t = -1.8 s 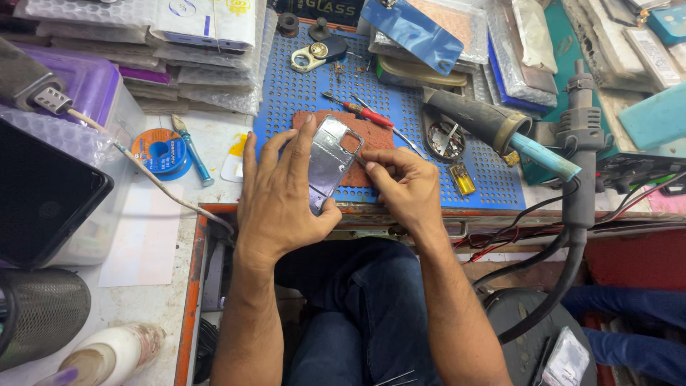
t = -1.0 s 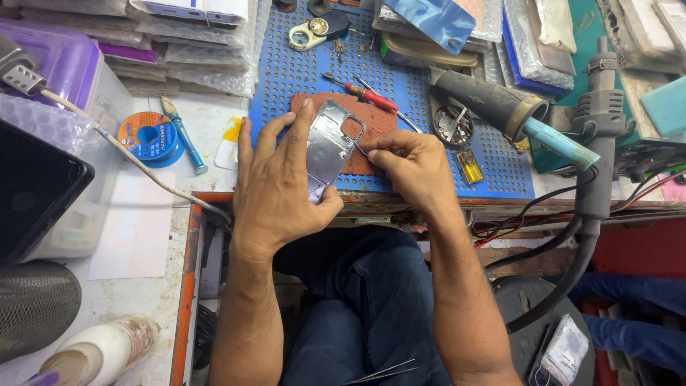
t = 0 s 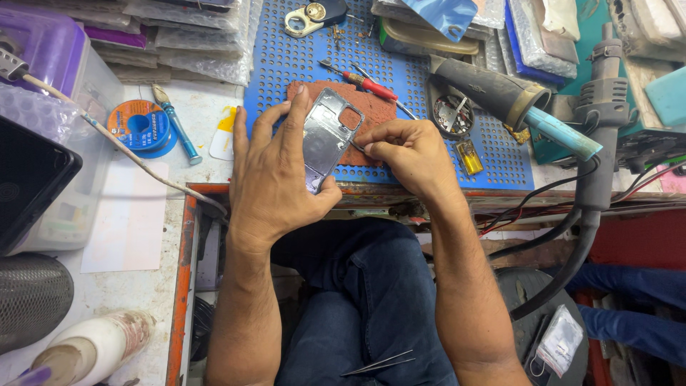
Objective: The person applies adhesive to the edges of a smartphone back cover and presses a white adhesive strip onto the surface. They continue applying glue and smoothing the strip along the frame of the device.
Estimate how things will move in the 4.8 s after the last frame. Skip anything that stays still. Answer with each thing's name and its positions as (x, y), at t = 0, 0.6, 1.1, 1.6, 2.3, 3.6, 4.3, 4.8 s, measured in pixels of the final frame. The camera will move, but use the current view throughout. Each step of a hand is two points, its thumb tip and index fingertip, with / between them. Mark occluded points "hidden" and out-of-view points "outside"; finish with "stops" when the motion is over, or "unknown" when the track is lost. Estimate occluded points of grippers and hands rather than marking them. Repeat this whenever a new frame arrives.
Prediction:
smartphone back cover: (326, 138) (326, 139) (327, 139) (327, 140) (327, 139) (327, 137) (333, 141) (311, 147)
small metal blade: (358, 145) (362, 140) (360, 140) (360, 142) (359, 140) (360, 142) (389, 119) (377, 126)
left hand: (327, 180)/(296, 86) (328, 180)/(298, 88) (328, 179)/(305, 89) (330, 179)/(304, 88) (329, 179)/(303, 88) (333, 186)/(348, 137) (333, 180)/(318, 94) (314, 161)/(305, 129)
right hand: (373, 151)/(362, 142) (375, 145)/(367, 135) (372, 146)/(364, 136) (370, 147)/(362, 137) (369, 146)/(364, 135) (369, 144)/(362, 137) (389, 127)/(393, 112) (382, 132)/(384, 123)

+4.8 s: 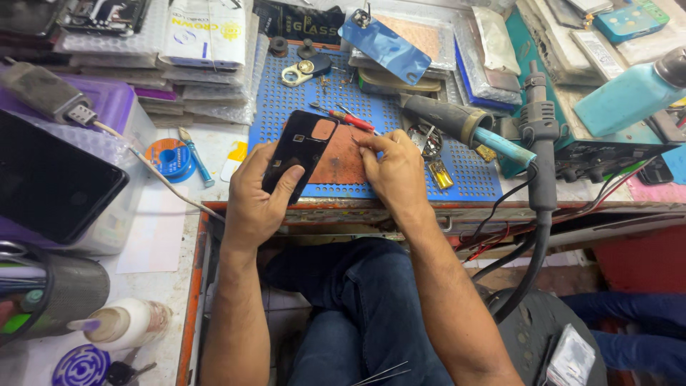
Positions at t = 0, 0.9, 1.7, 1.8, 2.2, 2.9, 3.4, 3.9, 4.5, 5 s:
smartphone back cover: (298, 157) (332, 298) (335, 295) (334, 295) (332, 295) (325, 291) (329, 298) (333, 300) (331, 299) (315, 279)
left hand: (301, 167)/(293, 143) (338, 316)/(341, 278) (342, 314)/(345, 280) (341, 315)/(346, 279) (344, 313)/(343, 277) (337, 312)/(342, 285) (342, 315)/(345, 285) (344, 314)/(346, 283) (342, 314)/(344, 285) (329, 294)/(331, 268)
right hand: (362, 146)/(363, 139) (358, 275)/(362, 262) (351, 272)/(361, 265) (350, 272)/(360, 264) (346, 272)/(357, 265) (354, 275)/(357, 251) (351, 278)/(354, 270) (351, 276)/(356, 272) (343, 278)/(352, 271) (340, 263)/(344, 255)

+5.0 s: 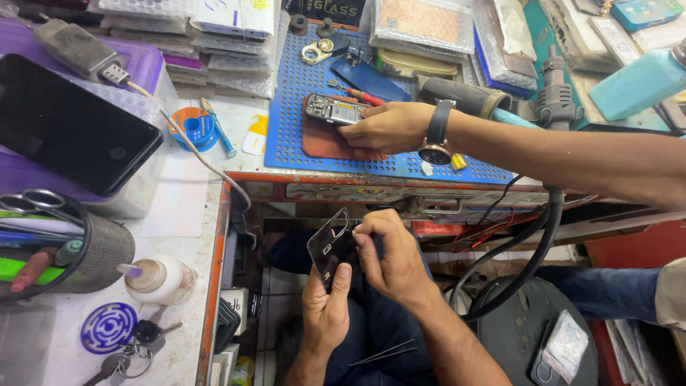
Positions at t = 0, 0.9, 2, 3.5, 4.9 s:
smartphone back cover: (333, 251) (342, 260) (362, 265) (362, 283) (293, 271)
white glue bottle with purple nozzle: (160, 280) (160, 280) (160, 280) (160, 280) (360, 189)
left hand: (345, 267)/(347, 242) (350, 279)/(355, 245) (365, 290)/(375, 257) (356, 276)/(365, 261) (293, 268)/(281, 248)
right hand: (359, 236)/(363, 227) (367, 251)/(370, 233) (377, 251)/(383, 246) (378, 308)/(375, 239) (367, 196)/(340, 186)

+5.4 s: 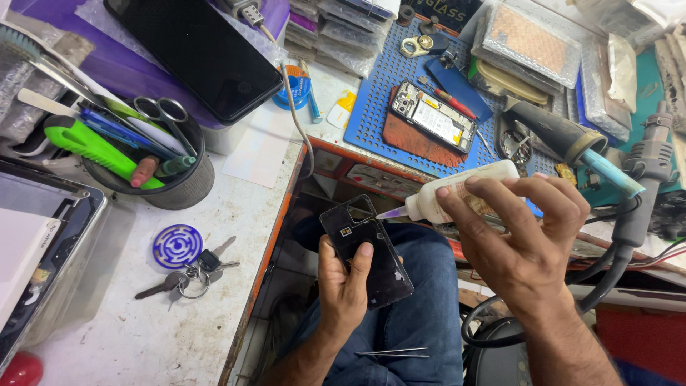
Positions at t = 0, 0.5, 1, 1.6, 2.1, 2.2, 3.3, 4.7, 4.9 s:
smartphone back cover: (367, 252) (368, 254) (369, 254) (369, 252) (377, 237) (375, 236) (404, 276) (383, 244) (384, 246)
white glue bottle with purple nozzle: (461, 192) (457, 193) (466, 193) (467, 191) (267, 206) (257, 201) (259, 213) stops
left hand: (369, 247)/(362, 232) (370, 248)/(365, 236) (372, 248)/(366, 235) (371, 249)/(366, 236) (378, 247)/(370, 252) (375, 243)/(378, 249) (386, 236)/(437, 248) (387, 261)/(371, 206) (389, 262)/(374, 208)
right hand: (459, 208)/(440, 195) (454, 209)/(438, 200) (462, 211)/(446, 200) (464, 205)/(459, 182) (257, 244)/(276, 184) (252, 240)/(273, 177) (428, 244)/(418, 231) (390, 296)/(426, 271) (392, 294)/(426, 278)

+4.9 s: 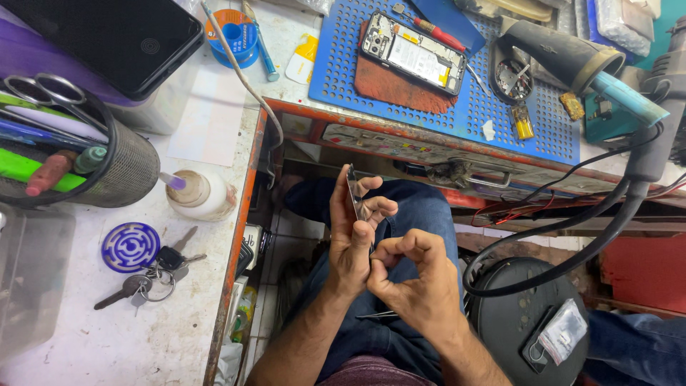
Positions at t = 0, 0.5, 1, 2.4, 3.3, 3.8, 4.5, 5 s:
smartphone back cover: (359, 210) (362, 212) (361, 210) (365, 210) (345, 223) (358, 230) (302, 190) (344, 158)
white and yellow adhesive strip: (301, 59) (301, 59) (301, 59) (301, 59) (301, 59) (301, 59) (301, 94) (435, 74)
left hand: (362, 229)/(346, 168) (356, 226)/(352, 170) (359, 224)/(349, 169) (361, 218)/(354, 170) (339, 240)/(309, 181) (326, 222)/(355, 176) (316, 196)/(297, 164) (359, 169)/(315, 111)
right hand: (374, 260)/(407, 240) (376, 262)/(403, 230) (376, 262)/(405, 224) (374, 253)/(403, 241) (419, 228)/(397, 217) (394, 178)/(382, 152) (299, 117)/(280, 80) (436, 66)/(441, 37)

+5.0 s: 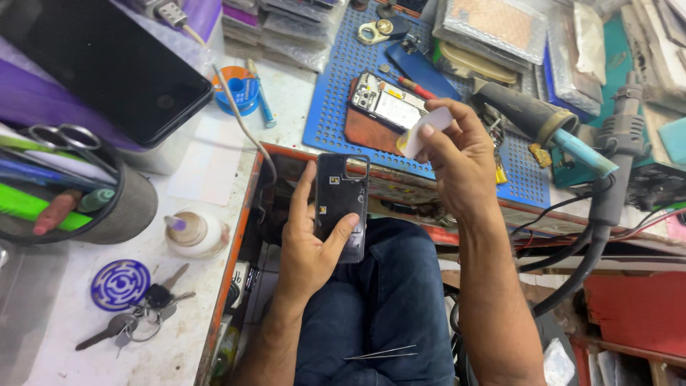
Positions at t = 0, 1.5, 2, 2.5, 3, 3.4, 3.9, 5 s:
smartphone back cover: (341, 208) (372, 174) stops
white and yellow adhesive strip: (423, 132) (405, 169) (402, 170) stops
left hand: (355, 219)/(315, 164) (380, 179)/(353, 132) stops
right hand: (426, 129)/(430, 105) (410, 159)/(414, 152) (406, 160)/(411, 155) (404, 158)/(409, 152) (402, 163)/(408, 157) stops

